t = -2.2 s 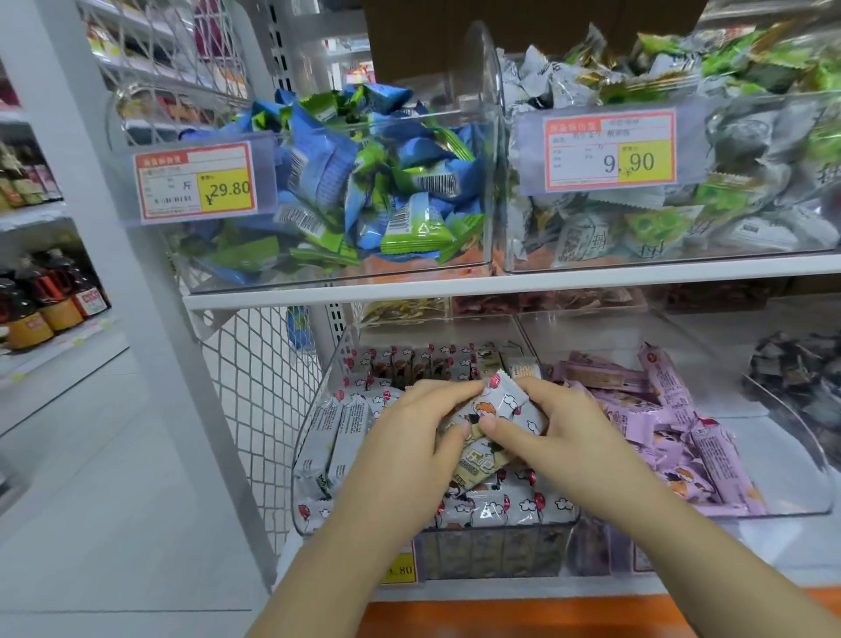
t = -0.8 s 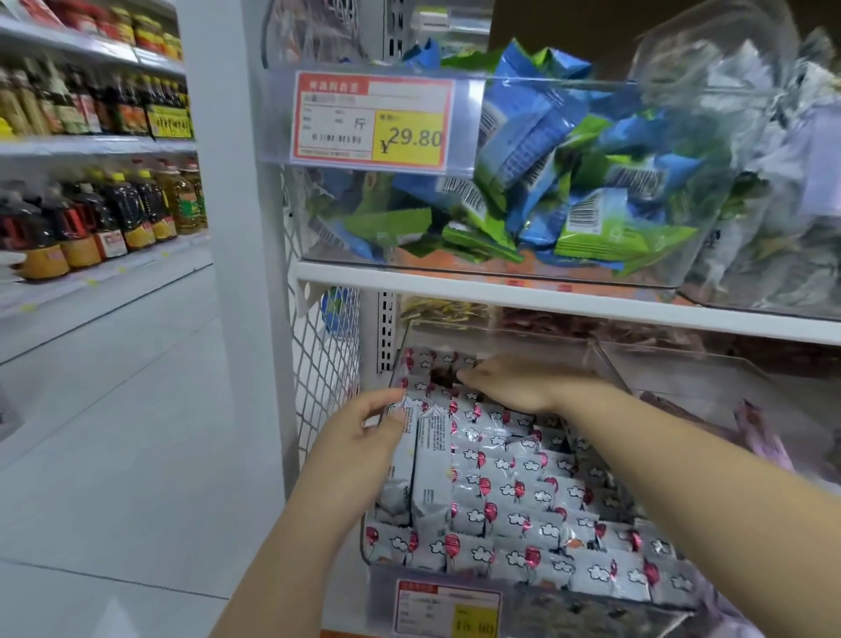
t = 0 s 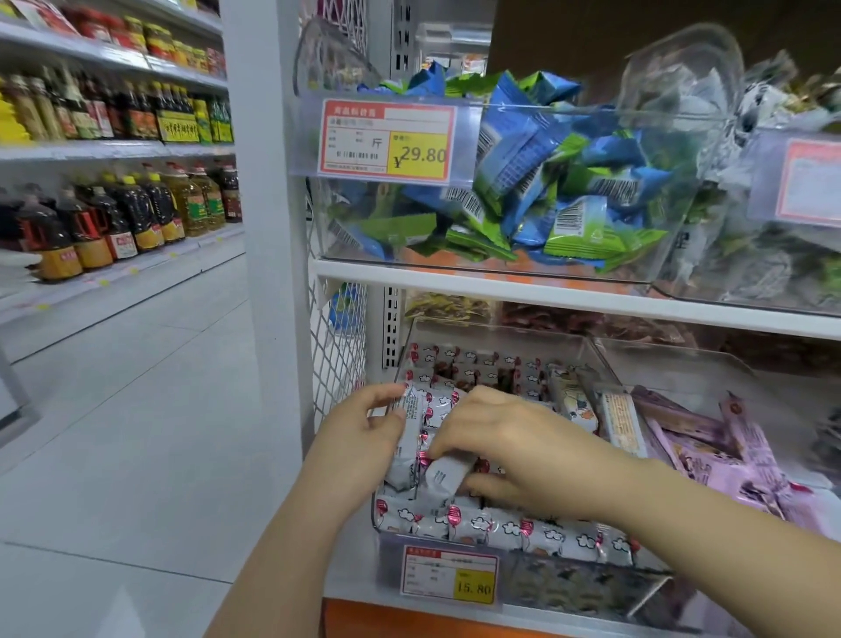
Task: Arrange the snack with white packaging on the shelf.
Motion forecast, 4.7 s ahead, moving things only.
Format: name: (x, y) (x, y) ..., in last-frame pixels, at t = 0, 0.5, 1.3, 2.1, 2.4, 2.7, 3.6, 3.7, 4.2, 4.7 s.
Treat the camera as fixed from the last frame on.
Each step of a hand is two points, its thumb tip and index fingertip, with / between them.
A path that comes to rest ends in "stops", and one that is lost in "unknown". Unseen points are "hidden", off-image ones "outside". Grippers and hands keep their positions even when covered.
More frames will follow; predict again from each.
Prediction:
white snack packet: (448, 474) (489, 419) (526, 360) (524, 368) (524, 359) (527, 349) (510, 392) (509, 393) hidden hidden
left hand: (402, 402)/(412, 378) (490, 415)/(484, 383) (486, 350)/(491, 346) (479, 361)/(485, 373) (480, 364)/(487, 372) (479, 364)/(480, 374) (484, 368)/(477, 380) (488, 372)/(478, 383) (493, 359)/(495, 367) (549, 419)/(603, 398)
right hand: (454, 480)/(426, 453) (490, 425)/(477, 391) (527, 334)/(533, 305) (522, 353)/(510, 329) (523, 333)/(515, 308) (534, 319)/(536, 315) (501, 385)/(502, 387) (499, 387)/(501, 388) (545, 354)/(531, 354) (603, 474)/(590, 407)

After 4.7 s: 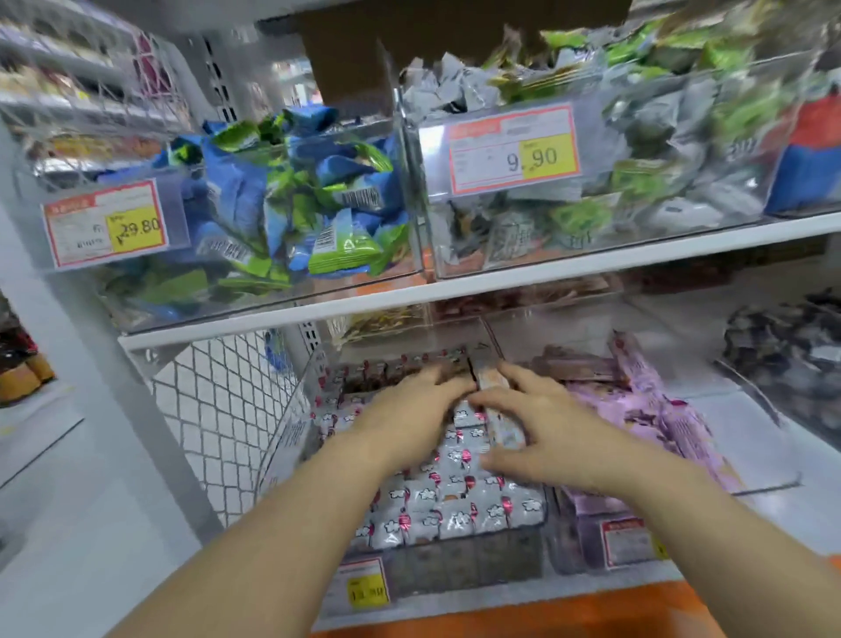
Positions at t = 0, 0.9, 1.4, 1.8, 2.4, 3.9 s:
white snack packet: (465, 408) (441, 383) (426, 367) (380, 444) (396, 436) (417, 451)
white snack packet: (497, 401) (498, 384) (472, 399) (454, 400) (449, 415) (432, 397)
left hand: (432, 410)/(482, 374) (437, 380)/(488, 370) (440, 358)/(422, 338) (398, 392)/(371, 381) (408, 412)/(384, 382) (429, 400)/(423, 368)
right hand: (475, 449)/(462, 388) (496, 394)/(488, 355) (480, 403)/(475, 347) (463, 408)/(469, 370) (433, 438)/(447, 398) (438, 416)/(432, 350)

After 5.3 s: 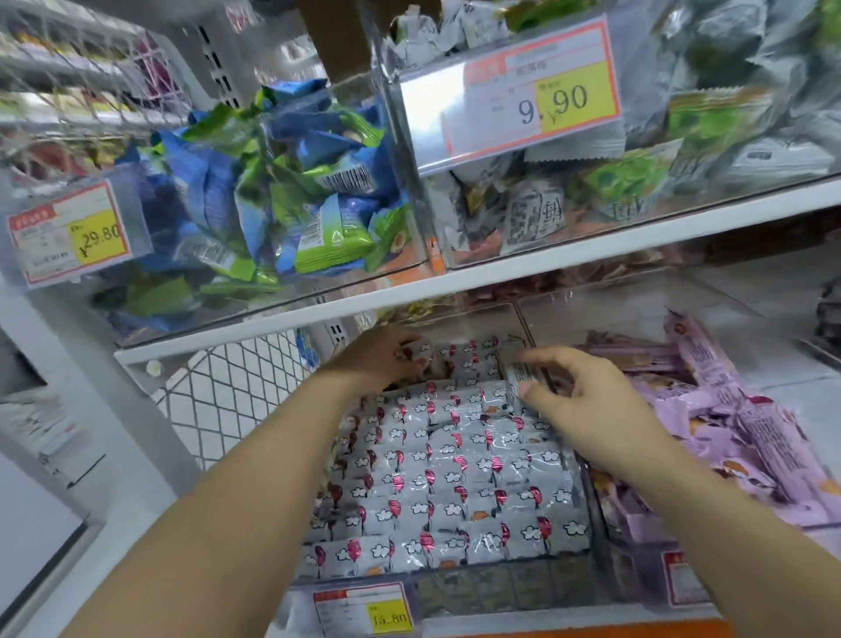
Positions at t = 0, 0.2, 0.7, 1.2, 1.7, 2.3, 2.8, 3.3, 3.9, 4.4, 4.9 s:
white snack packet: hidden hidden hidden (311, 462) (311, 462) hidden hidden (437, 440) (408, 472) (306, 460) (354, 365)
white snack packet: (523, 376) (523, 376) (523, 376) (526, 365) (516, 365) (488, 411) (484, 405) (475, 419) (454, 461) (359, 434) (379, 363)
left hand: (426, 365)/(433, 336) (448, 360)/(445, 364) (442, 346)/(441, 344) (528, 352)/(518, 312) (505, 393)/(512, 336) (336, 451)/(340, 399) (332, 461)/(342, 391) (432, 435)/(405, 368) (418, 456)/(389, 393) (344, 451)/(332, 379) (295, 442)/(295, 405)
right hand: (519, 380)/(514, 353) (518, 380)/(513, 356) (530, 367)/(515, 357) (554, 354)/(532, 345) (516, 357)/(531, 324) (490, 404)/(513, 386) (494, 421)/(518, 392) (475, 436)/(472, 364) (443, 446)/(435, 392) (358, 447)/(352, 427) (379, 346)/(391, 344)

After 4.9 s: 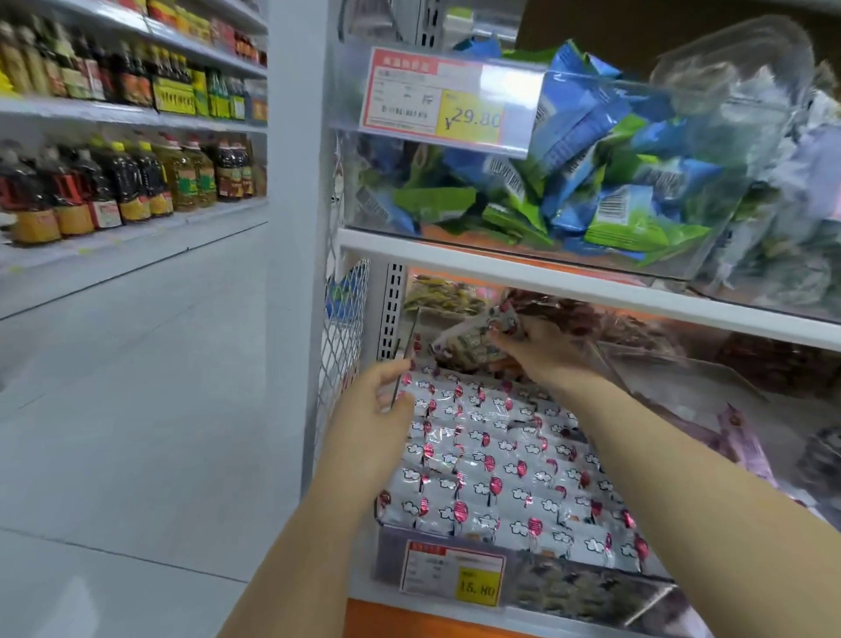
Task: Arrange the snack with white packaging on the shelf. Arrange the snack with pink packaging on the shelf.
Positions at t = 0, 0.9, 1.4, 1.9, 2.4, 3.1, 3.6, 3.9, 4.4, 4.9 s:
left hand: (408, 387)/(415, 351) (408, 393)/(419, 358) (408, 390)/(422, 364) (409, 388)/(424, 364) (405, 389)/(423, 367) (526, 499)/(538, 471) (714, 550)/(711, 535) (791, 509)/(797, 495) (826, 589)/(756, 578) (809, 594)/(775, 583)
right hand: (487, 329)/(487, 331) (455, 340)/(443, 311) (454, 359)/(440, 343) (502, 384)/(489, 359) (520, 374)/(506, 369) (596, 586)/(555, 508) (803, 597)/(755, 559) outside/(837, 561) outside outside

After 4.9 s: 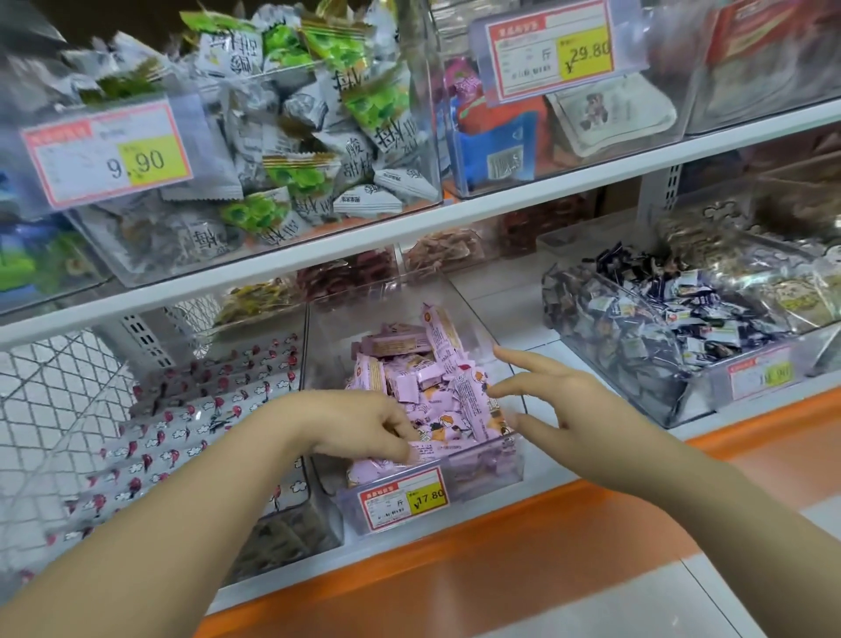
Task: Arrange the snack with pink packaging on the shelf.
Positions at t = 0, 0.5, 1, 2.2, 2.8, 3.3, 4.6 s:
pink snack packet: (392, 463) (475, 368) (526, 334) (539, 345) (592, 382) (587, 396) (581, 395)
pink snack packet: hidden hidden (461, 372) (497, 351) (548, 382) (548, 401) (543, 398)
pile of pink snack packets: (423, 391) (423, 391) (423, 391) (423, 391) (423, 391) (417, 400) (415, 406)
left hand: (423, 454)/(423, 452) (464, 391)/(481, 349) (475, 372)/(459, 361) (495, 351)/(495, 302) (495, 376)/(505, 361) (463, 432)/(482, 409) (420, 400)/(439, 365)
right hand: (500, 412)/(475, 392) (516, 355)/(512, 347) (553, 352)/(592, 353) (523, 346)/(525, 276) (554, 348)/(558, 323) (547, 365)/(549, 345) (541, 365)/(541, 344)

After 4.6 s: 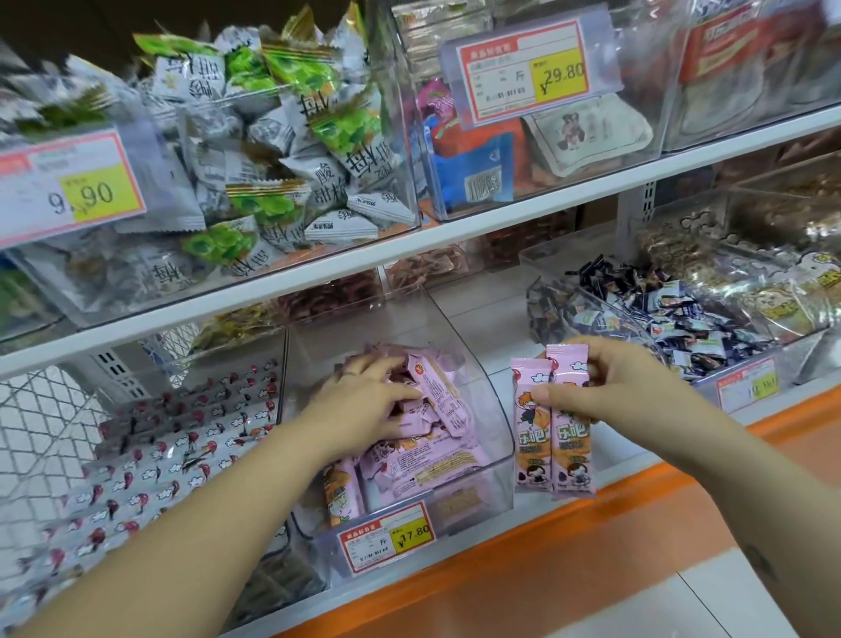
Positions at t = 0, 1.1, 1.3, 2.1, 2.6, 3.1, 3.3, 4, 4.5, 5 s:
pile of pink snack packets: (401, 431) (407, 432) (406, 428) (399, 421) (399, 419) (396, 415) (392, 416) stops
left hand: (406, 425)/(425, 388) (424, 385)/(438, 369) (414, 386)/(430, 359) (464, 443)/(473, 422) (491, 425)/(484, 447) (477, 445)/(468, 476) (485, 450)/(477, 448) (492, 459)/(475, 450) (445, 475)/(445, 468) (426, 485)/(446, 463)
right hand: (529, 389)/(527, 366) (525, 393)/(523, 369) (526, 395)/(524, 374) (524, 392)/(521, 370) (523, 394)/(524, 372) (523, 398)/(525, 380) (520, 400)/(530, 384) (517, 401)/(524, 370) (520, 400)/(530, 384) (520, 396)/(530, 375)

